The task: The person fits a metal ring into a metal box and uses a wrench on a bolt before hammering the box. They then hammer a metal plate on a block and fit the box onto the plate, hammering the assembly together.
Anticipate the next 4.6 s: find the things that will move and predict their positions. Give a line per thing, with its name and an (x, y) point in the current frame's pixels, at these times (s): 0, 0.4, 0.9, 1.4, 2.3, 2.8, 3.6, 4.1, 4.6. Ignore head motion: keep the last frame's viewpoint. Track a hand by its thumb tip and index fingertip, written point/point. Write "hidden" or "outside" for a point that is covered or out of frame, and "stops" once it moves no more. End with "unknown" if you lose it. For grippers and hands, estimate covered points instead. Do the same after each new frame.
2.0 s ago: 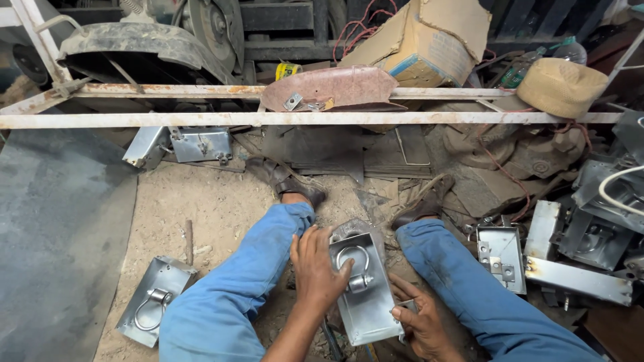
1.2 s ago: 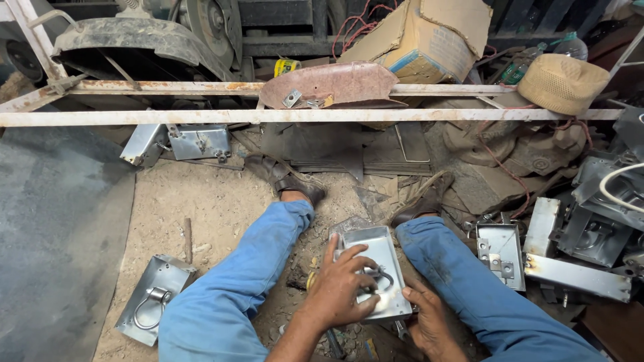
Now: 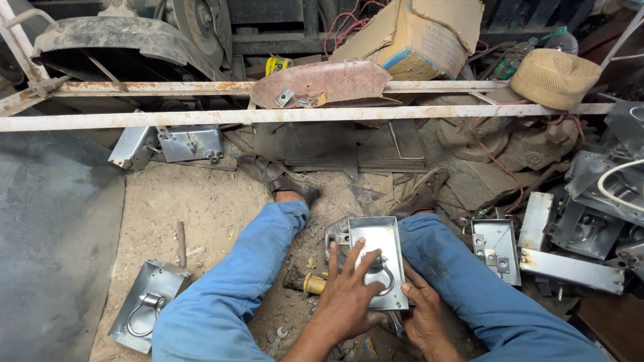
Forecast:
steel box with ring handle: (378, 263) (379, 254) (352, 247) stops
silver wrench: (396, 324) (396, 324) (384, 297) (382, 300) (369, 249) (364, 254) (362, 255) (368, 249) (369, 246)
left hand: (381, 324)/(379, 295) (360, 295)/(370, 289) (342, 276)/(345, 277) (339, 281)/(345, 279) (343, 285)/(348, 277) (345, 285)/(350, 276) (348, 278)/(349, 272) (359, 273)/(350, 266) (360, 264)/(354, 262)
right hand: (403, 286)/(398, 265) (412, 273)/(399, 259) (395, 317)/(391, 310) (394, 315)/(391, 302) (377, 253)/(377, 252) (377, 269)/(372, 263) (369, 279)/(366, 256) (377, 254)/(373, 248) (373, 245)/(374, 241)

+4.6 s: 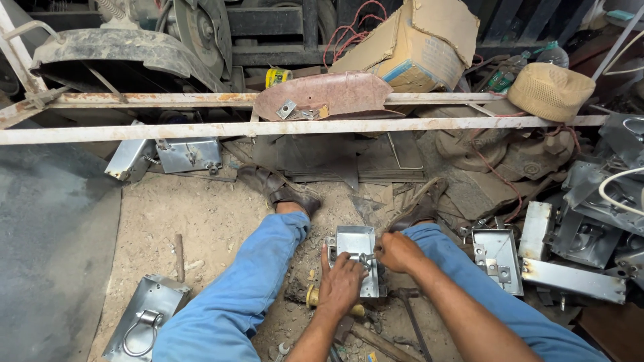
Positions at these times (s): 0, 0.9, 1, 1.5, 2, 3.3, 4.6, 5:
silver wrench: (373, 256) (371, 260) (372, 261) (371, 264) (398, 264) (383, 353) stops
left hand: (365, 275)/(359, 273) (361, 277)/(357, 275) (360, 277)/(355, 276) (359, 278)/(355, 278) (355, 284)/(350, 285) (355, 295)/(352, 296) (347, 294)/(343, 286) (348, 294)/(345, 286)
right hand: (377, 256)/(377, 251) (379, 269)/(376, 267) (379, 271)/(373, 265) (378, 280)/(374, 271) (399, 269)/(395, 259) (373, 351)/(371, 337) (365, 330)/(363, 321) (366, 331)/(363, 321)

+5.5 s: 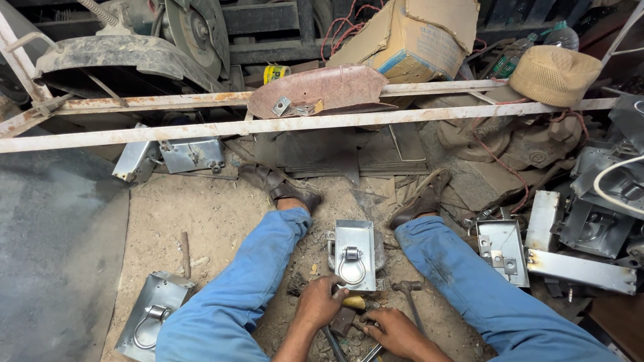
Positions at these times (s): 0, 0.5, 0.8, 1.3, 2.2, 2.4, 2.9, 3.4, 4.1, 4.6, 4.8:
left hand: (348, 294)/(344, 286) (348, 293)/(344, 285) (347, 294)/(343, 286) (348, 295)/(344, 286) (341, 291)/(333, 281) (338, 291)/(333, 287) (339, 283)/(331, 288) (341, 284)/(331, 287) (342, 284)/(332, 286) (342, 283)/(333, 287) (342, 284)/(335, 290)
right hand: (366, 331)/(364, 321) (366, 332)/(365, 322) (366, 332)/(365, 320) (366, 334)/(366, 327) (350, 309)/(350, 274) (347, 310)/(345, 265) (351, 289)/(344, 253) (364, 237)/(362, 234) (361, 246)/(365, 241) stops

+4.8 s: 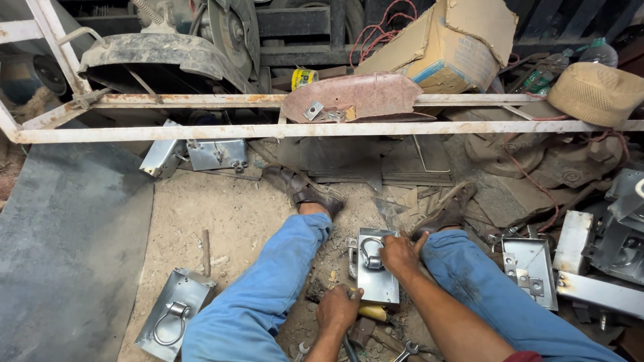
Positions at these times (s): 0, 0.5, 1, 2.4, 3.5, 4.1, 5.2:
right hand: (380, 251)/(384, 247) (384, 251)/(385, 254) (385, 253)/(386, 246) (382, 261)/(382, 254) (371, 291)/(369, 274) (384, 247)/(385, 242) (373, 324)/(374, 296)

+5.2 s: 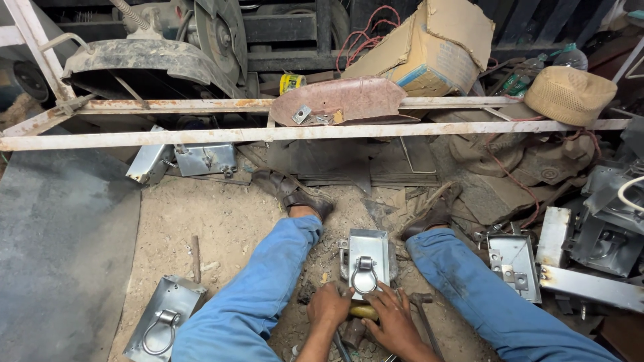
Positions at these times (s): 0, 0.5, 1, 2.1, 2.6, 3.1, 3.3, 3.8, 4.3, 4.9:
steel box with ring handle: (368, 263) (369, 263) (370, 265) (435, 283) outside hidden hidden hidden hidden hidden
left hand: (353, 290)/(350, 295) (357, 291)/(349, 293) (351, 287)/(346, 293) (344, 272)/(340, 272) (359, 282)/(355, 278) (370, 292)/(366, 290) (368, 294)/(364, 294) (362, 297)/(359, 295) (351, 293)/(346, 293) (140, 324)/(123, 317)
right hand: (366, 322)/(365, 295) (367, 324)/(367, 294) (358, 308)/(362, 305) (469, 309)/(460, 291) outside/(509, 359) outside outside outside (436, 356)/(434, 346) (418, 357)/(414, 349)

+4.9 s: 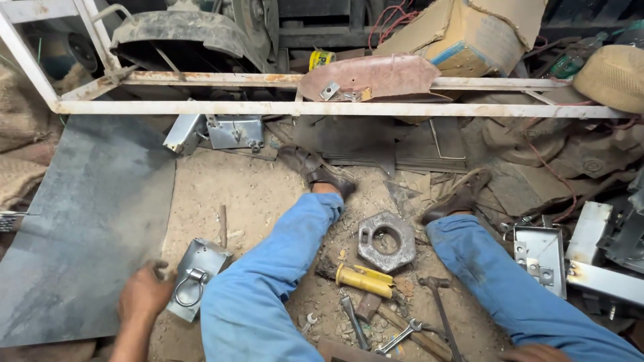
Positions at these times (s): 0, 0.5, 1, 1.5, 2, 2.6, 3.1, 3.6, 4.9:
steel box with ring handle: (196, 279) (193, 281) (204, 273) (196, 258) (223, 205) (408, 253) (408, 291) (418, 286) (404, 296)
left hand: (176, 273)/(162, 265) (184, 290)/(166, 272) (197, 288)/(178, 273) (174, 251)/(173, 239) (201, 184)/(214, 154) (375, 230)/(401, 190) (392, 252)/(409, 218) (425, 286)/(389, 251) (411, 298)/(382, 261)
right hand: (430, 336)/(427, 329) (433, 349)/(429, 343) outside/(428, 358) (426, 360)/(422, 357) (465, 326)/(488, 295) (431, 302)/(443, 261) (434, 313)/(427, 288) (436, 315)/(437, 299) (427, 309)/(432, 303)

